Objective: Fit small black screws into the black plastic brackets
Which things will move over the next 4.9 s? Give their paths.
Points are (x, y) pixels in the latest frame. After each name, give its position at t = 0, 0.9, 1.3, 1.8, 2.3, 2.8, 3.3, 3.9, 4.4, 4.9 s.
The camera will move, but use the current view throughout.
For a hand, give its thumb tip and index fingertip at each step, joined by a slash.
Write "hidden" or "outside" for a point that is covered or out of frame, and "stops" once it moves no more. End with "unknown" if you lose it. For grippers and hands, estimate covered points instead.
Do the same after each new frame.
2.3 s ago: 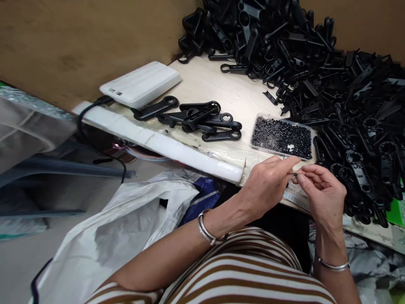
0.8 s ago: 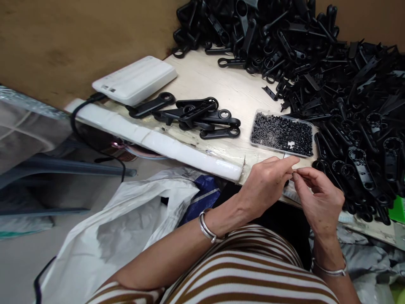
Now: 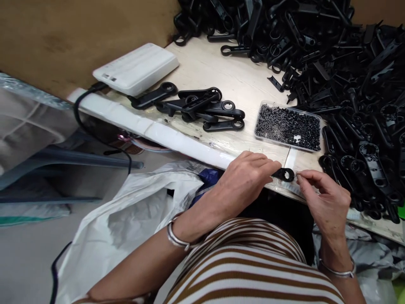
black plastic bracket: (282, 174) (283, 176) (284, 176) (293, 178) (292, 178) (286, 176) stops
left hand: (269, 174)/(279, 173) (275, 176)/(282, 181) (275, 178)/(282, 181) (281, 173)/(288, 175) (282, 172)/(290, 179) (280, 177)/(289, 172) (275, 179)/(284, 177) stops
right hand: (301, 177)/(299, 175) (297, 182)/(290, 182) (305, 180)/(301, 181) (300, 185)/(298, 186) (300, 185)/(297, 187) (304, 187)/(302, 187) (298, 186)/(293, 186) (290, 185)/(283, 187) (293, 179)/(289, 176) (294, 180)/(289, 179)

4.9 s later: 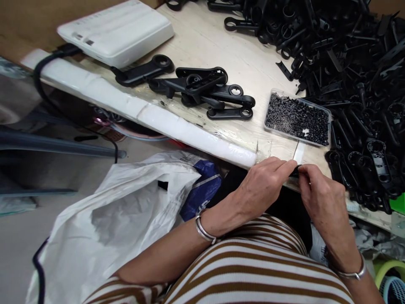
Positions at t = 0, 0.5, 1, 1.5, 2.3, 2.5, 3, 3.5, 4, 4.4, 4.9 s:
black plastic bracket: (296, 171) (289, 170) (304, 171) (299, 172) (352, 124) hidden hidden hidden hidden hidden hidden
black plastic bracket: (230, 114) (230, 114) (230, 114) (230, 114) (230, 114) (230, 114) (230, 114) (238, 125) (302, 142) (310, 157) (307, 159)
left hand: (286, 173)/(295, 171) (283, 170)/(294, 159) (298, 177)/(303, 171) (299, 177)/(305, 173) (257, 135)/(265, 132) (231, 116)/(238, 115) (233, 116)/(243, 95) (240, 129)/(240, 132) (289, 146)/(292, 144) (303, 168)/(307, 157) (298, 165)/(300, 161)
right hand: (304, 174)/(298, 173) (299, 174)/(291, 176) (309, 179)/(315, 161) (305, 173)/(307, 158) (367, 131)/(352, 111) (345, 129)/(330, 119) (347, 138)/(337, 128) (332, 159)/(325, 146) (316, 157)/(312, 137) (319, 157)/(311, 147) (314, 161)/(308, 150)

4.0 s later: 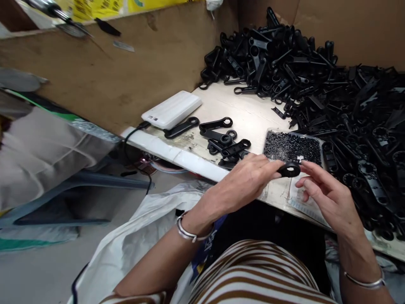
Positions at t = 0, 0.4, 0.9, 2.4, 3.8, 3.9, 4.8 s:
black plastic bracket: (285, 171) (300, 182) (301, 183) (294, 184) stops
left hand: (279, 174)/(283, 171) (297, 191)/(300, 181) (294, 189)/(295, 185) (272, 155)/(270, 161) (297, 156)/(298, 153) (298, 161)/(300, 156) (299, 172)/(304, 164)
right hand: (305, 181)/(301, 163) (309, 180)/(305, 172) (306, 184)/(303, 174) (305, 154)/(302, 156) (307, 160)/(306, 159) (307, 163)/(305, 161) (304, 172)/(300, 170)

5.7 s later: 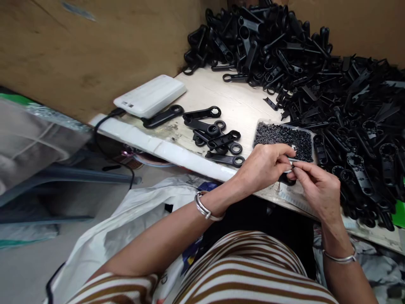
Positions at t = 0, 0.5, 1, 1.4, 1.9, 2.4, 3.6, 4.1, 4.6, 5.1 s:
black plastic bracket: (285, 178) (285, 178) (285, 178) (284, 179) (286, 181) (282, 180) (279, 178) (281, 180) (285, 181) (296, 183)
left hand: (286, 164)/(295, 158) (289, 166)/(297, 159) (287, 168)/(295, 164) (280, 177)/(288, 170) (274, 182)/(280, 183) (274, 183)/(279, 186) (273, 184)/(274, 191) (270, 185)/(277, 188) (269, 187)/(280, 189) (272, 189)/(297, 185)
right hand: (295, 169)/(290, 165) (296, 168)/(293, 165) (294, 172)/(287, 171) (299, 176)/(295, 179) (296, 186)/(292, 187) (290, 185)/(290, 193) (297, 187)/(292, 192) (292, 182)/(290, 192) (299, 188)/(295, 185) (307, 186)/(304, 173)

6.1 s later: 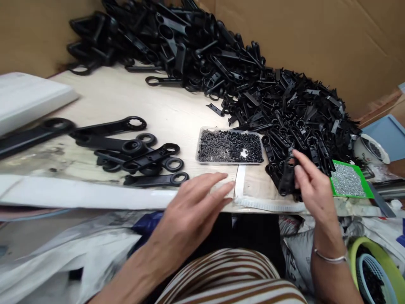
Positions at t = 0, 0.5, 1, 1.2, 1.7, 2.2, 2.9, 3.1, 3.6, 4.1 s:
black plastic bracket: (156, 180) (156, 180) (172, 182) (174, 181) (207, 180) (228, 184) (222, 183) stops
left hand: (222, 199)/(238, 185) (135, 169)/(148, 167) (174, 178)/(168, 188) (172, 176)/(166, 187) (197, 175)/(210, 180) (223, 190)/(220, 189) (224, 180)/(218, 186) (212, 157)/(214, 168) (231, 148)/(233, 158) (231, 150)/(233, 159)
right hand: (296, 166)/(290, 151) (298, 137)/(291, 133) (281, 150)/(274, 139) (274, 156)/(269, 147) (233, 181)/(229, 169) (240, 179)/(240, 171) (257, 157)/(253, 153) (255, 154)/(254, 153) (254, 150)/(254, 156) (244, 164)/(238, 164)

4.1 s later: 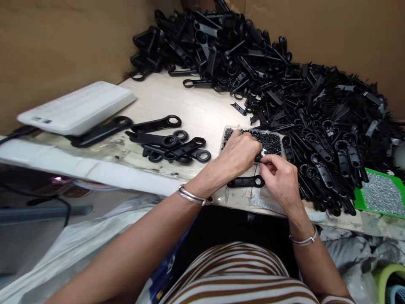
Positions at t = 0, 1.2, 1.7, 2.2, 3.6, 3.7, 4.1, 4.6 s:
left hand: (253, 149)/(253, 158) (266, 169)/(263, 169) (242, 145)/(244, 154) (235, 148)/(237, 155) (258, 177)/(261, 181) (258, 177)/(262, 182) (257, 177)/(262, 183) (240, 188)/(240, 190)
right hand: (265, 164)/(258, 164) (264, 167)/(266, 162) (279, 164)/(281, 158) (274, 166)/(276, 162) (261, 177)/(259, 177) (262, 178)/(258, 177) (261, 180)/(254, 180) (271, 181)/(268, 182)

